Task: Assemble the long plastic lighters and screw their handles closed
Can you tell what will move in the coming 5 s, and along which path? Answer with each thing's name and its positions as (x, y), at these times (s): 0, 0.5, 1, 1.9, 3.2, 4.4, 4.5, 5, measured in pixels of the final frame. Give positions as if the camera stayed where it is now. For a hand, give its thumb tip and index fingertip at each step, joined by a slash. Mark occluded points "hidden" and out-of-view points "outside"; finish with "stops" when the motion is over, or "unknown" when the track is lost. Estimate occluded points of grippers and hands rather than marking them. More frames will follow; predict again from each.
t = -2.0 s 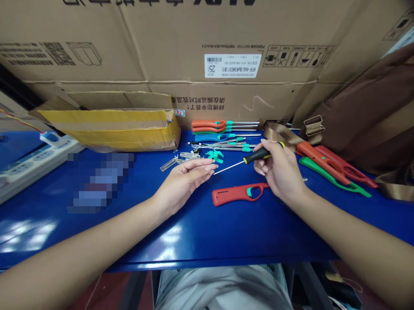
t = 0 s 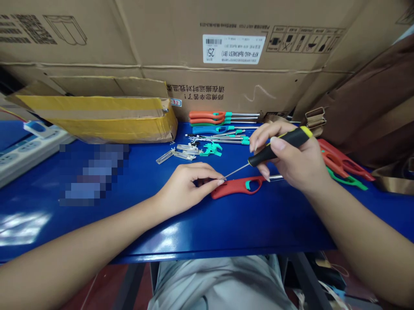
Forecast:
black and yellow screwdriver: (268, 152) (245, 151) (241, 159) hidden (233, 161) (233, 162) (238, 167) (239, 167)
left hand: (224, 182)/(228, 182) (223, 198)/(227, 187) (227, 201)/(230, 187) stops
right hand: (270, 140)/(260, 147) (229, 130)/(240, 152) (225, 141)/(237, 159) unknown

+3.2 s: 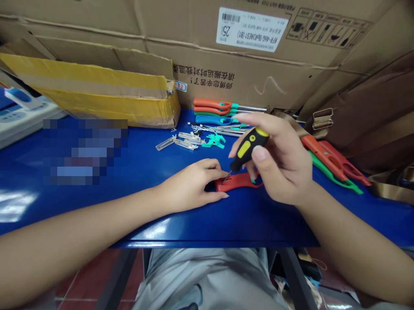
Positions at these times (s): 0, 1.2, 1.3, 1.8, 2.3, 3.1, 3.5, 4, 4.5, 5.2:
black and yellow screwdriver: (246, 151) (245, 152) (250, 158) (251, 157) (250, 156) (251, 148) (250, 154) (247, 150) (246, 153) (248, 155)
right hand: (250, 154)/(238, 124) (248, 155)/(231, 133) (239, 162)/(235, 146) (242, 161)/(234, 142) (253, 157)/(236, 135) (242, 148)/(246, 123) (244, 157)/(240, 133) (255, 148)/(238, 122) (246, 157)/(238, 130) (261, 157)/(234, 135)

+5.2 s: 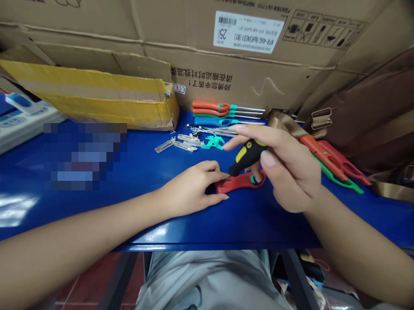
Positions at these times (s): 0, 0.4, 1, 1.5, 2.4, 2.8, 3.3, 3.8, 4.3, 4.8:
right hand: (259, 158)/(231, 137) (254, 159)/(233, 131) (241, 172)/(231, 152) (251, 159)/(234, 134) (253, 160)/(230, 131) (243, 168)/(229, 139) (246, 157)/(230, 131) (231, 166)/(225, 145) (237, 162)/(223, 142) (227, 171)/(224, 149)

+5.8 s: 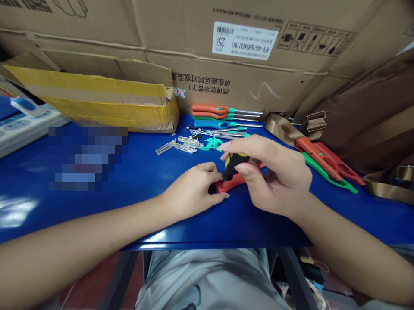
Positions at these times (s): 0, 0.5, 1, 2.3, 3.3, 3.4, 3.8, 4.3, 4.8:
black and yellow screwdriver: (234, 164) (236, 163) (259, 138) (254, 154) stops
red long lighter: (234, 182) (232, 182) (225, 177) (214, 142) (223, 159) (223, 159) (227, 159) (228, 157) (232, 147)
left hand: (226, 193)/(224, 187) (226, 193)/(224, 188) (200, 177)/(205, 170) (206, 143)/(195, 152) (217, 155)/(200, 170) (217, 154)/(199, 173) (219, 156)/(203, 176) (217, 164)/(213, 167) (212, 155)/(211, 141)
right hand: (236, 166)/(217, 151) (232, 169)/(215, 153) (260, 130)/(262, 127) (268, 148)/(263, 151) (246, 166)/(242, 167) (246, 164)/(242, 164) (251, 162)/(245, 160) (255, 160)/(244, 158) (252, 147)/(247, 145)

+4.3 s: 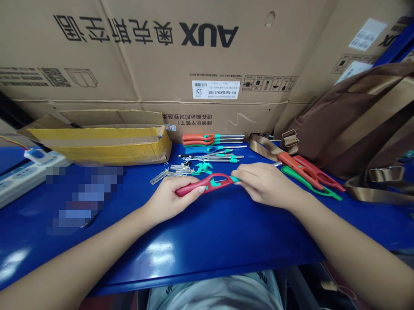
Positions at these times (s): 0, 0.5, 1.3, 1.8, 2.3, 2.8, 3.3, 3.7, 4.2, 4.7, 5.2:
red long lighter: (212, 183) (215, 173) (201, 147) (204, 146) stops
orange handle shell half with slot: (299, 170) (299, 170) (299, 170) (299, 170) (299, 170) (296, 168) (276, 171) (213, 201) (215, 199) (216, 199) (208, 191)
orange handle shell half: hidden hidden hidden hidden hidden (299, 171) (278, 173) (215, 204) (215, 204) (220, 217) (217, 210)
left hand: (205, 190)/(204, 191) (200, 181)/(199, 168) (200, 195)/(206, 195) (200, 196)/(206, 197) (200, 196)/(207, 198) (201, 195)/(207, 197) (205, 195)/(208, 192) (210, 210)/(212, 197) (209, 210)/(213, 197) (209, 204)/(213, 197) (202, 194)/(204, 191)
right hand: (238, 182)/(230, 180) (236, 169)/(232, 168) (217, 146)/(216, 145) (223, 147)/(221, 144) (230, 146)/(227, 141) (281, 162)/(288, 156) (264, 172)/(266, 167) (215, 211)/(216, 200) (220, 212)/(224, 200) (225, 201)/(227, 200) (225, 215)/(234, 213)

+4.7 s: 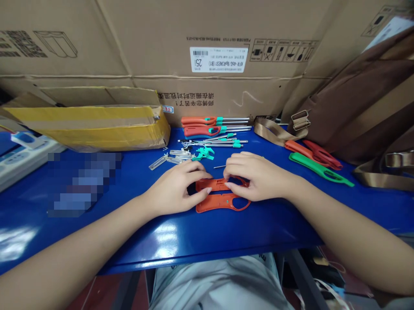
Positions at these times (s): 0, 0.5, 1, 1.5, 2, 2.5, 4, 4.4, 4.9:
orange handle shell half with slot: (219, 184) (210, 177) (216, 162) (221, 196) stops
orange handle shell half: (223, 202) (219, 195) (220, 179) (217, 177) stops
metal nozzle tube with green collar: hidden hidden hidden hidden hidden (222, 143) (228, 130) (227, 136) (217, 157)
left hand: (210, 189)/(215, 182) (203, 179)/(205, 176) (194, 166)/(188, 179) (205, 196)/(209, 194) (178, 166)/(185, 159) (178, 167)/(179, 163) (192, 163)/(195, 159) (198, 155)/(194, 146) (194, 151)/(195, 150)
right hand: (227, 186)/(230, 185) (227, 200)/(237, 198) (227, 181)/(234, 183) (225, 175)/(223, 178) (242, 164)/(239, 163) (242, 165)/(239, 165) (244, 131)/(243, 137) (247, 131)/(246, 137) (235, 147)/(232, 150)

